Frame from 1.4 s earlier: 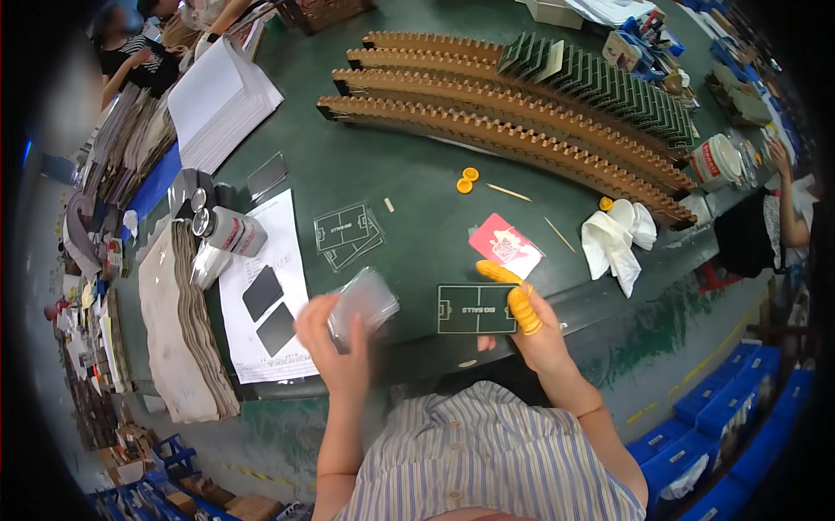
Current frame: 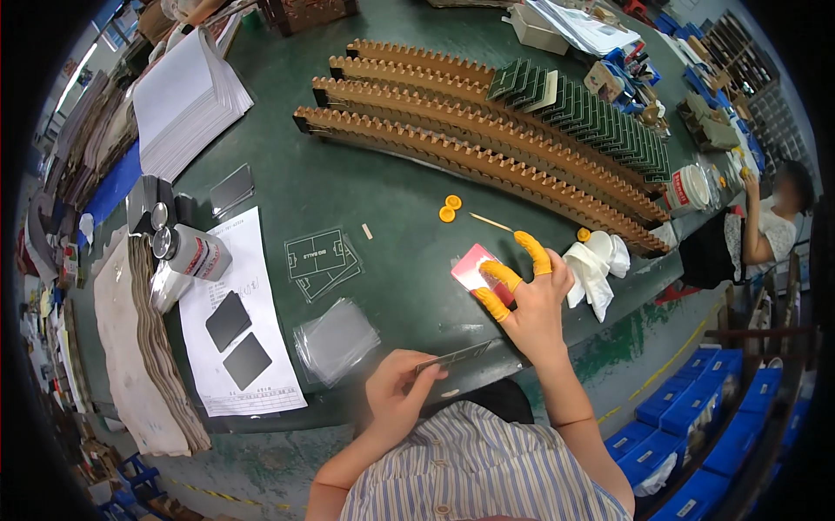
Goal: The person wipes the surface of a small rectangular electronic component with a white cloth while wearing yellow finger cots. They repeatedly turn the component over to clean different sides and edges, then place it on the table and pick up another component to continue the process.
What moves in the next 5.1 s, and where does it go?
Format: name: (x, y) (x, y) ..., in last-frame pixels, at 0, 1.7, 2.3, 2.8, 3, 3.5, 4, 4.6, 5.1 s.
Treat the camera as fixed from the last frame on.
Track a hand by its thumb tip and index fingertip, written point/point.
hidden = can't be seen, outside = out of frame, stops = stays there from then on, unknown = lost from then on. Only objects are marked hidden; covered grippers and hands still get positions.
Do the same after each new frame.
green metal card with soccer field print: (457, 356) (456, 339) stops
left hand: (432, 370)/(430, 360) (425, 349)/(428, 345) (424, 348)/(426, 344) (430, 348)/(432, 341) stops
right hand: (486, 292)/(495, 269) (462, 347)/(481, 318) (453, 348)/(473, 310) (456, 350)/(473, 308) stops

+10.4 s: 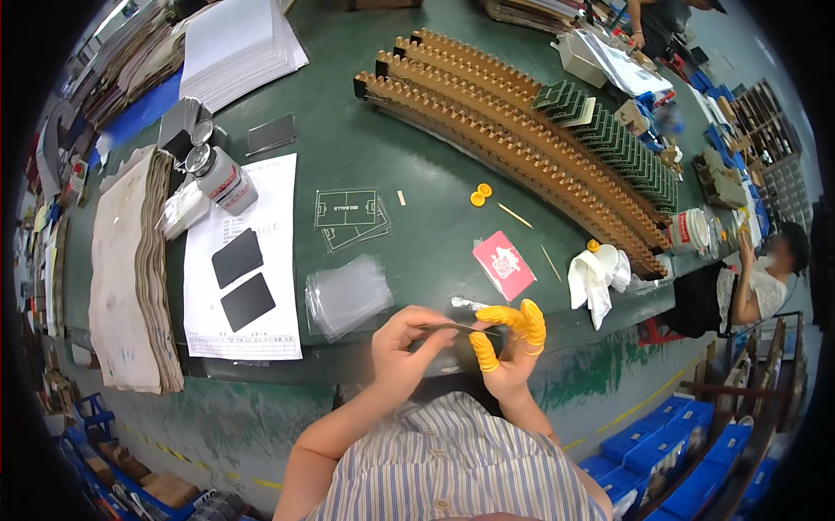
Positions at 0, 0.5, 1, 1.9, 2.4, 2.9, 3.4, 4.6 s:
green metal card with soccer field print: (459, 327) (455, 329) (451, 332) (449, 337) (447, 339) (459, 342) (460, 335) (452, 331)
left hand: (446, 333)/(440, 322) (454, 342)/(448, 328) (449, 342)/(441, 332) (446, 343)/(442, 334) (443, 342)/(438, 337) (450, 348)/(432, 313) (456, 347)/(447, 320) (442, 335)/(435, 331)
right hand: (473, 340)/(520, 300) (479, 335)/(546, 293) (543, 324)/(543, 277) (474, 348)/(503, 327) (467, 352)/(497, 319) (452, 358)/(475, 321) (461, 348)/(500, 307) (486, 344)/(502, 329)

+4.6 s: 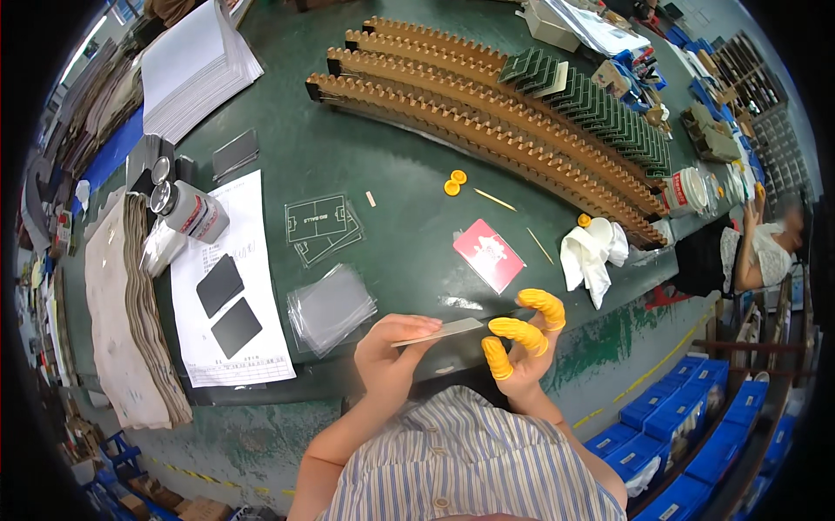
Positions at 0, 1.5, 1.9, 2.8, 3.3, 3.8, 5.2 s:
green metal card with soccer field print: (440, 332) (430, 335) stops
left hand: (430, 337)/(422, 335) (426, 335)/(407, 337) (421, 334)/(399, 336) (416, 335)/(395, 335) (417, 335)/(397, 335) (418, 335)/(399, 339) (423, 337)/(402, 339)
right hand: (477, 342)/(492, 325) (471, 354)/(476, 334) (464, 359)/(467, 339) (459, 359)/(459, 340) (466, 354)/(466, 336) (470, 353)/(472, 338) (473, 349)/(467, 347)

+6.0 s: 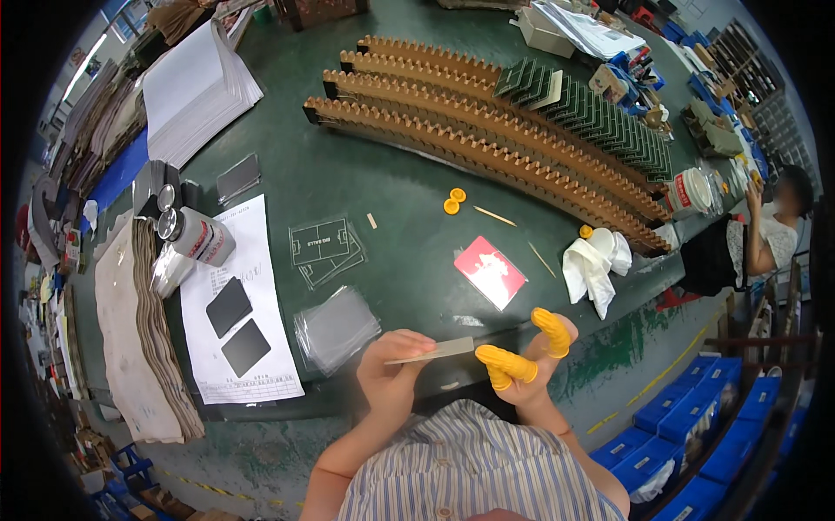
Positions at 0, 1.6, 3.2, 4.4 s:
right hand: (485, 353)/(479, 348) (495, 289)/(516, 255) (465, 352)/(472, 334) (469, 352)/(478, 333)

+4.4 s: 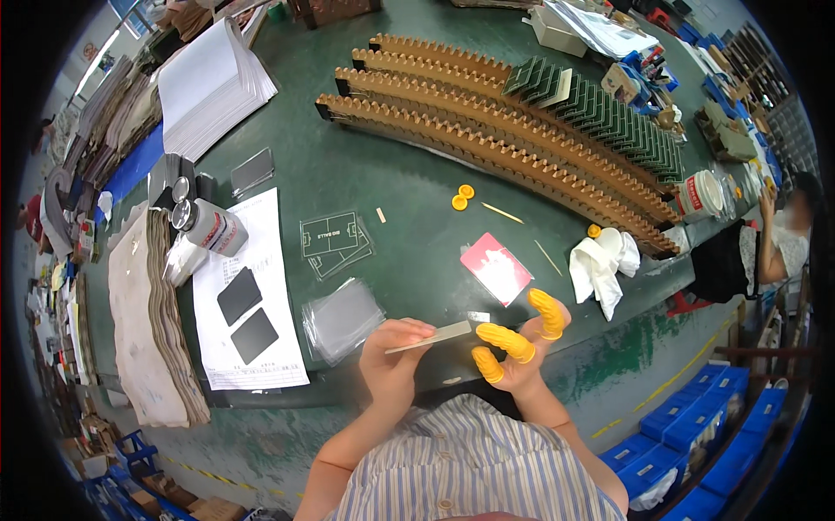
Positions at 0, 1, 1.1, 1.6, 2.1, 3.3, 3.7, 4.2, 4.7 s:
green metal card with soccer field print: (432, 337) (428, 341) (426, 339) (447, 337) (453, 339) (454, 328) (448, 339) stops
left hand: (430, 342)/(413, 344) (427, 340)/(409, 342) (427, 340)/(407, 342) (429, 344)/(410, 341) (436, 348)/(423, 338) (438, 341)/(426, 334) (448, 345)/(445, 339) stops
right hand: (470, 349)/(479, 330) (476, 351)/(481, 331) (480, 351)/(490, 330) (454, 346)/(486, 305) (457, 346)/(491, 307) (474, 344)/(509, 307) (491, 343)/(500, 325) (487, 343)/(491, 326) (485, 346)/(488, 332)

